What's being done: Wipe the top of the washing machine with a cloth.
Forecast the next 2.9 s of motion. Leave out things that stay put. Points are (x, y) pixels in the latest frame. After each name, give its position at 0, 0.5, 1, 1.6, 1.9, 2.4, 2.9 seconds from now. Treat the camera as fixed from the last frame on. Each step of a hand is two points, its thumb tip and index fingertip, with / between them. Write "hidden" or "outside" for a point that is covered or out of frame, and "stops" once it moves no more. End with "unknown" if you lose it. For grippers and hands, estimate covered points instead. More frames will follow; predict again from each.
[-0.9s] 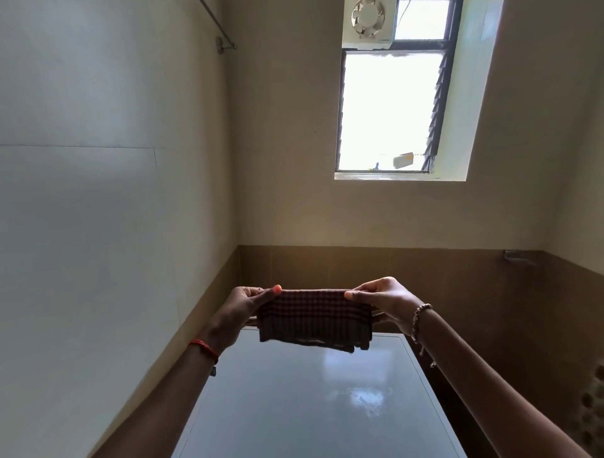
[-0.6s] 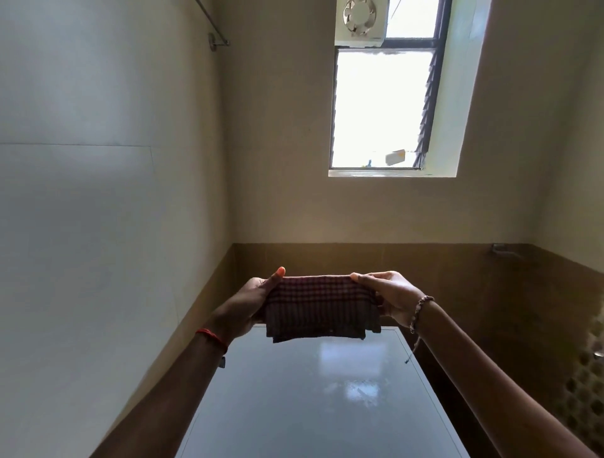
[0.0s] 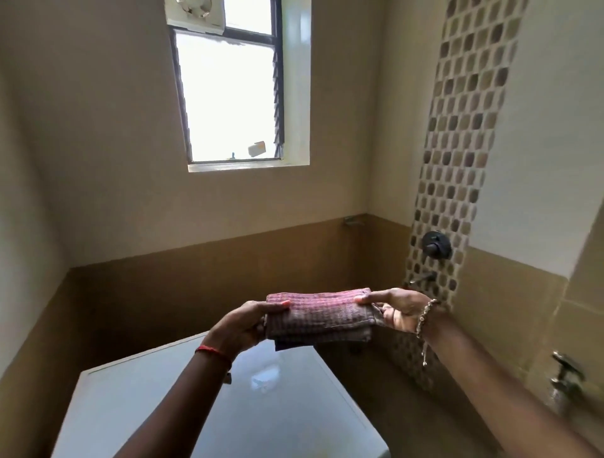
folded red checkered cloth: (319, 317) (422, 273) (423, 248) (393, 222) (381, 219) (360, 223) (352, 225)
left hand: (291, 309)/(295, 312) (399, 267)/(401, 269) (401, 245)/(405, 246) (379, 221)/(381, 223) (369, 218)/(371, 218) (346, 218)/(346, 222) (342, 220)/(343, 222)
right hand: (355, 305)/(355, 300) (448, 267)/(446, 262) (443, 243)/(444, 241) (405, 218)/(405, 217) (392, 217)/(392, 215) (369, 220)/(366, 216) (361, 223)/(359, 220)

